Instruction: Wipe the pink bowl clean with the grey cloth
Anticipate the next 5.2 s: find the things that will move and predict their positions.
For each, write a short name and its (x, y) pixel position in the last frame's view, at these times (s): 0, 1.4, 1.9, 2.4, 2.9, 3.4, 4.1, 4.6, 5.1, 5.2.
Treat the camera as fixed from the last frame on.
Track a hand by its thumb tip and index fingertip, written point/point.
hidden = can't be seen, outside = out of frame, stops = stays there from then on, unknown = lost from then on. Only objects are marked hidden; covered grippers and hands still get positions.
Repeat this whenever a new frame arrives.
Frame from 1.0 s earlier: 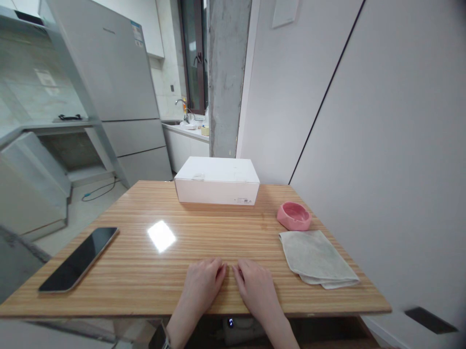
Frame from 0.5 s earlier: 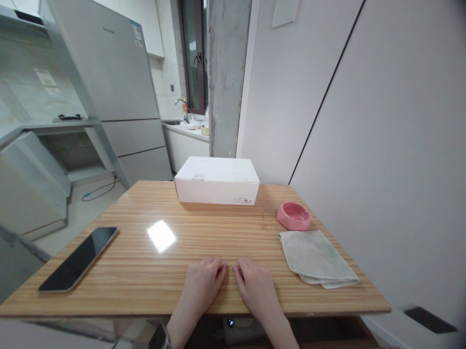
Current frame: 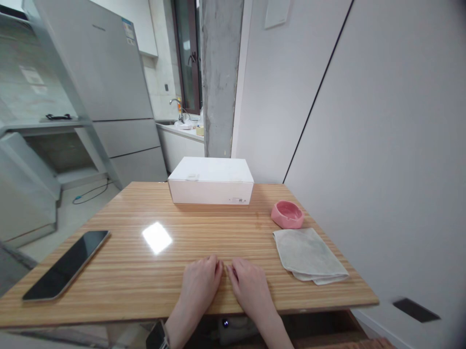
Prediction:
pink bowl: (288, 214) (179, 205) (172, 208) stops
grey cloth: (308, 255) (308, 255) (300, 255) (278, 249) (186, 267) (148, 271) (140, 270) stops
left hand: (219, 259)/(218, 269) (191, 207)/(170, 192) (183, 209)/(163, 197) (233, 234)/(211, 204) (182, 243)/(183, 244) (145, 239)/(134, 229) (209, 261)/(207, 271) stops
right hand: (233, 266)/(231, 274) (233, 263)/(232, 274) (308, 235)/(318, 235) (289, 233)/(287, 231) (248, 238)/(245, 237) (252, 248)/(251, 254) (239, 258)/(240, 269) stops

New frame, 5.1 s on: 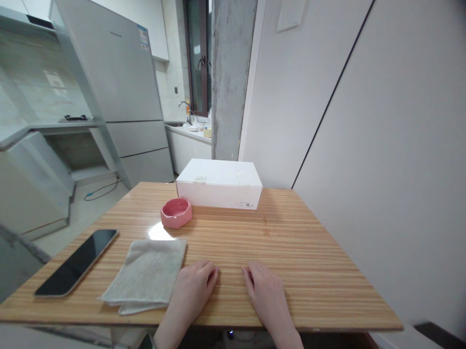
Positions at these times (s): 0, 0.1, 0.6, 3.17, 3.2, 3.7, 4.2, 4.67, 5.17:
pink bowl: (176, 212) (176, 212) (176, 212) (227, 218) (228, 218) (226, 219) (226, 219) (226, 217) (237, 223)
grey cloth: (147, 275) (147, 275) (147, 275) (147, 275) (147, 275) (153, 271) (233, 282) (255, 276) (254, 219)
right hand: (246, 268)/(247, 280) (246, 268)/(248, 280) (246, 269)/(248, 280) (248, 270)/(248, 281) (248, 270)/(249, 282) (243, 271)/(242, 286) (251, 271)/(238, 281) (271, 258)/(259, 261) (253, 215)/(245, 211)

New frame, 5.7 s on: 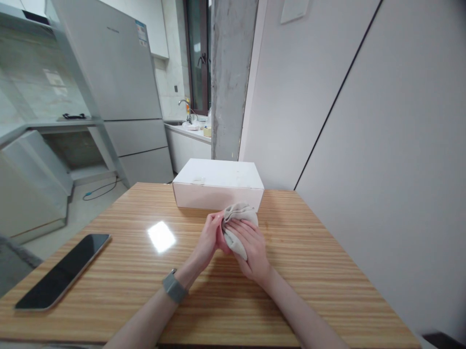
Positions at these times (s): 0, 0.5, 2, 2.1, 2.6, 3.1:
pink bowl: (227, 233) (217, 238) (222, 242) (225, 235) (210, 251) hidden
grey cloth: (240, 225) (235, 235) (238, 235) (243, 230) (230, 244) (250, 226)
right hand: (233, 249)/(224, 227) (227, 261)/(220, 240) (228, 257)/(222, 249) (231, 249)/(225, 244) (220, 273)/(215, 251) (237, 248)/(230, 240)

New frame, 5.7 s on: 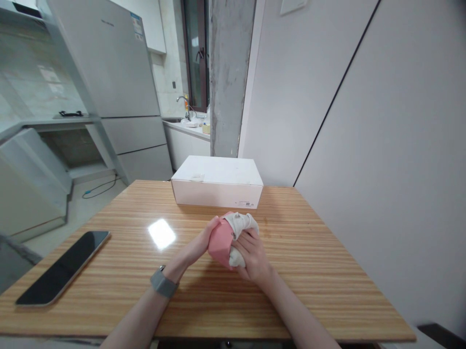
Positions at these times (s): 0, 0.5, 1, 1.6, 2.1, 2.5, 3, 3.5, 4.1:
pink bowl: hidden (219, 241) (230, 234) (226, 229) (223, 225) (221, 223) (226, 227) (226, 224) (238, 230)
grey cloth: (241, 233) (239, 235) (249, 225) (244, 231) (239, 233) (240, 222) (250, 224) (240, 237) (253, 216)
right hand: (231, 263)/(223, 246) (230, 266)/(222, 247) (241, 247)/(229, 241) (234, 254)/(226, 246) (229, 260)/(222, 245) (234, 229)/(228, 224) (252, 213)/(244, 207) (244, 222)/(237, 215) (260, 210)/(247, 210)

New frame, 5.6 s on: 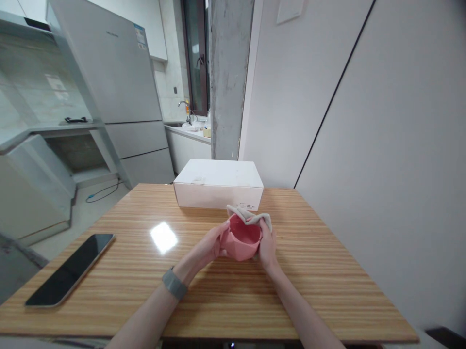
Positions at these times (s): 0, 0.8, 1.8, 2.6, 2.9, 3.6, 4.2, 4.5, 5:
pink bowl: (242, 238) (240, 234) (239, 232) (240, 232) (227, 220) (225, 222) (233, 224) (235, 225) (228, 217)
grey cloth: (253, 219) hidden (248, 215) (251, 215) (242, 217) (242, 215) (237, 249) (246, 247) (242, 236)
left hand: (229, 222)/(239, 224) (231, 223)/(238, 225) (229, 224)/(235, 229) (227, 221)/(236, 226) (225, 221)/(232, 215) (220, 219)/(229, 211) (240, 246)/(223, 206) (241, 247)/(230, 207) (237, 229)/(221, 210)

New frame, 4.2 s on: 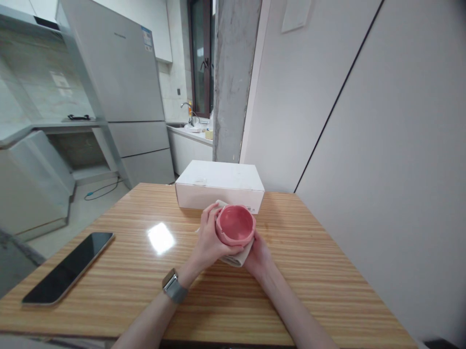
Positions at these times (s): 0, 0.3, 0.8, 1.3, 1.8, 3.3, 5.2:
pink bowl: (235, 226) (237, 227) (230, 219) (241, 231) (233, 221) hidden (316, 236)
grey cloth: (238, 252) (247, 250) (244, 239) (259, 219) (238, 250) (238, 255) (343, 293)
left hand: (241, 248)/(226, 208) (243, 250)/(233, 209) (239, 232)/(223, 212) (237, 237)/(248, 229) (243, 238)/(222, 206) unknown
right hand: (249, 220)/(233, 221) (253, 219)/(241, 217) (253, 221)/(239, 214) (262, 221)/(254, 211) (245, 223)/(232, 219) (243, 228)/(231, 225) (365, 286)/(355, 267)

